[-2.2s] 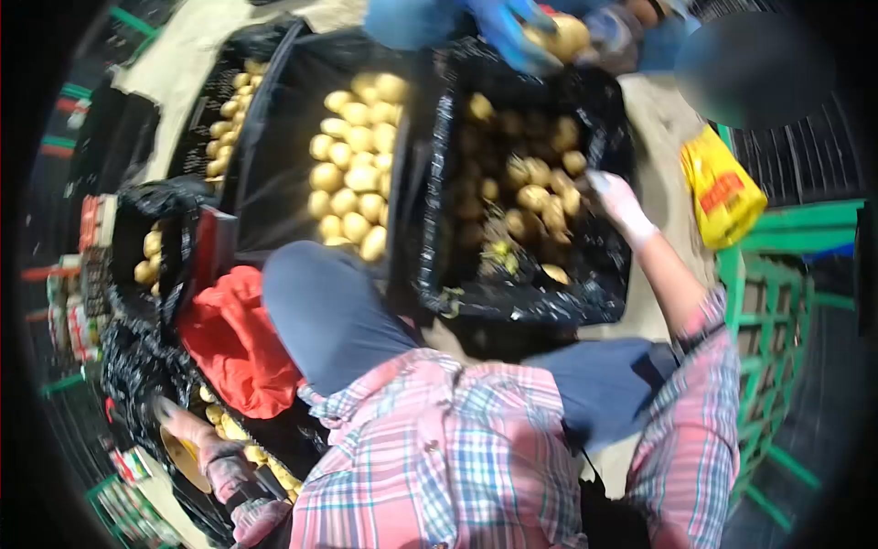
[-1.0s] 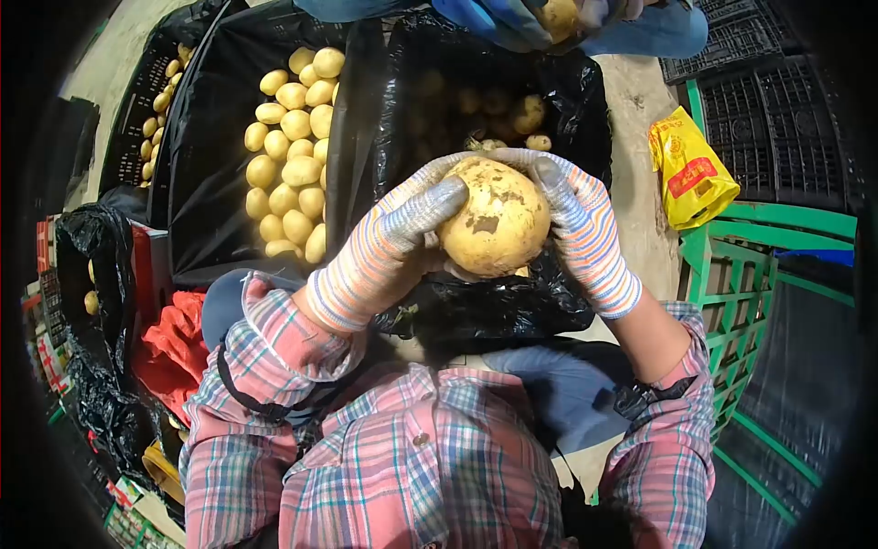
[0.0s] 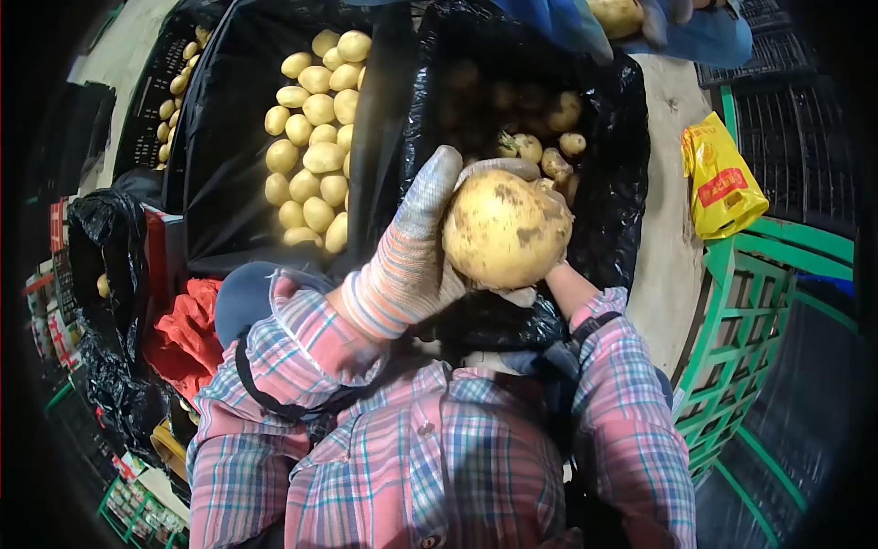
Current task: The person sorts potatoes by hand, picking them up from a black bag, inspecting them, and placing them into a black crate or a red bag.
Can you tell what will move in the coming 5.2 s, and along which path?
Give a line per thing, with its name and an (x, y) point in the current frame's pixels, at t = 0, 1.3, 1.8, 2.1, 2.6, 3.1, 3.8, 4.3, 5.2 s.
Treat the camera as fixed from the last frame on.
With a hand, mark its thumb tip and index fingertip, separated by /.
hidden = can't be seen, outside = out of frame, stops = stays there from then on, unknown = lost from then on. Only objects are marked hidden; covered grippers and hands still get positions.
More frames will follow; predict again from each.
large oval dirt-speckled potato: (505, 229) (542, 369) (543, 384) (520, 384) (513, 383) (521, 393) (503, 374) (512, 320) (572, 304)
large round potato with mud patches: hidden (608, 284) (589, 290) (591, 289) (570, 291) (571, 311) (567, 287) (516, 211) (507, 387)
left hand: (444, 147)/(525, 171) (569, 329)/(593, 230) (578, 385)/(590, 245) (532, 296)/(577, 272) (525, 267)/(570, 265) (553, 327)/(576, 285) (517, 259)/(571, 280) (441, 207)/(530, 197) (505, 271)/(574, 284)
right hand: (514, 240)/(521, 228) (564, 349)/(633, 221) (636, 241)/(627, 218) (646, 303)/(636, 210) (583, 312)/(585, 225) (581, 320)/(598, 237) (624, 212)/(589, 215) (506, 350)/(539, 260) (634, 341)/(601, 242)

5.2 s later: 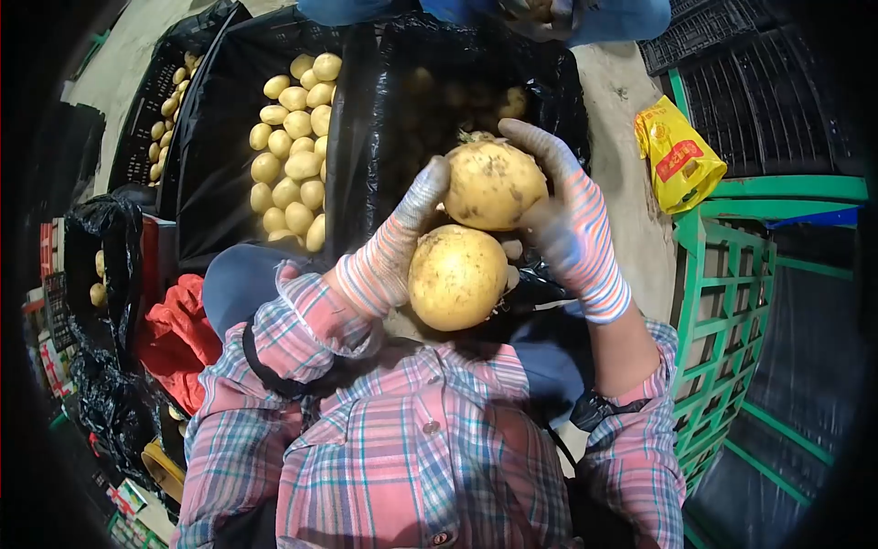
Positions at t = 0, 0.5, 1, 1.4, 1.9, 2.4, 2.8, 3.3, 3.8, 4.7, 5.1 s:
large oval dirt-speckled potato: (492, 183) (468, 194) (166, 466) hidden hidden hidden hidden hidden hidden hidden hidden
large round potato with mud patches: (457, 277) (429, 308) (196, 493) hidden hidden hidden hidden hidden hidden hidden hidden
large smooth yellow potato: hidden hidden hidden hidden hidden hidden (473, 213) (499, 179) (499, 182) (480, 194) (479, 190)
left hand: (429, 151)/(505, 191) (373, 190)/(478, 216) (162, 481)/(175, 459) (217, 498)/(212, 498) (99, 291)/(107, 239) (337, 58)/(374, 49) (354, 63)/(387, 58) (485, 229)/(489, 116) (457, 191)/(488, 128) (440, 153)/(497, 173) (451, 188)/(487, 146)
right hand: (539, 179)/(506, 135) (527, 157)/(506, 140) (506, 188)/(494, 186) (513, 201)/(508, 204) (514, 180)/(509, 167) (481, 252)/(489, 248) (467, 212)/(468, 217) (558, 138)/(512, 143) (553, 129)/(519, 125) (451, 194)/(468, 127) (496, 150)/(483, 116)

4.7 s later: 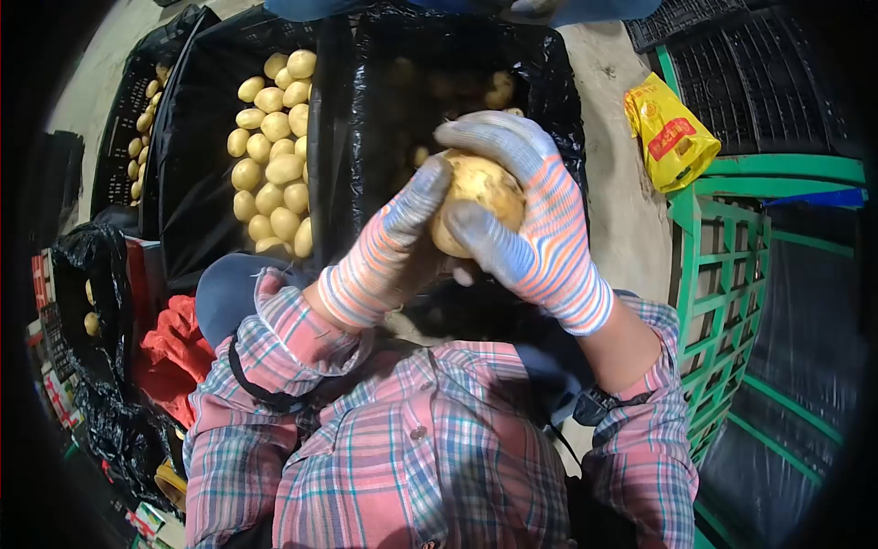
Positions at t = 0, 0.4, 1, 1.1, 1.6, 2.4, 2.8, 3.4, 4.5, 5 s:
large smooth yellow potato: (479, 205) (479, 203) (481, 209) (467, 191) (455, 195) (423, 200) (432, 193) (432, 195) (398, 175) (428, 191)
left hand: (431, 163)/(493, 174) (449, 212)/(483, 146) (490, 263)/(473, 132) (468, 234)/(461, 123) (391, 135)/(464, 121) (316, 95)/(375, 80) (444, 230)/(426, 103) (360, 143)/(421, 98) (350, 114)/(379, 113) (381, 129)/(426, 130)
right hand: (447, 210)/(462, 129) (498, 160)/(477, 114) (524, 130)/(483, 114) (501, 160)/(482, 115) (492, 253)/(477, 113) (409, 263)/(441, 137) (422, 263)/(472, 121) (417, 264)/(489, 149) (470, 199)/(472, 191) (482, 231)/(482, 225)

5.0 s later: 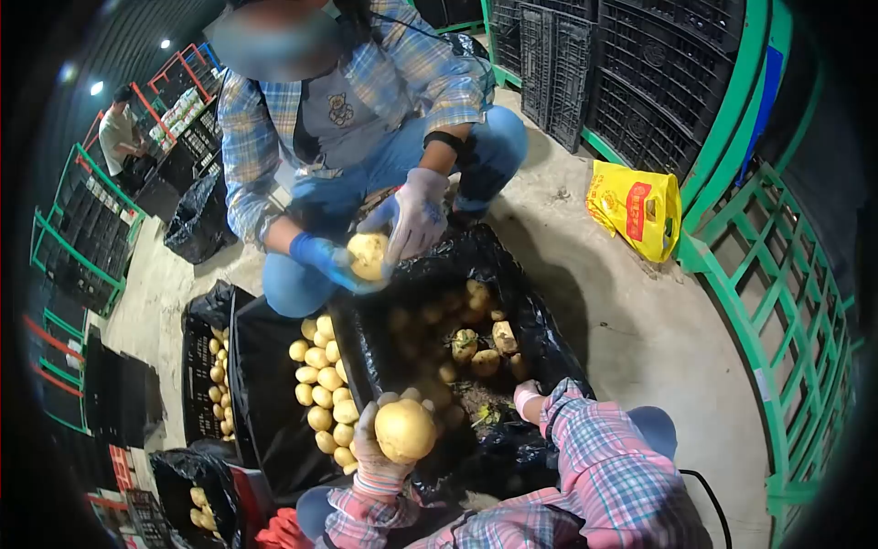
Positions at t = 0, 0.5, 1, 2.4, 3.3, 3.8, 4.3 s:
large smooth yellow potato: (405, 430) (420, 462) (427, 488) (429, 479) (438, 470) (446, 519) (447, 501)
large oblong dirt-streaked potato: hidden (474, 381) (423, 424) (429, 424) (449, 413) (433, 456) (429, 448)
left hand: (365, 405)/(389, 397) (384, 431)/(404, 427) (403, 458)/(434, 411) (436, 468)/(406, 395) (395, 429)/(431, 415) (407, 486)/(449, 432) (452, 486)/(412, 418)
right hand: (525, 402)/(524, 397) (464, 374)/(475, 368) (428, 397)/(433, 391) (420, 400)/(422, 376) (464, 393)/(432, 384) (420, 472)/(418, 421) (439, 415)/(421, 402)

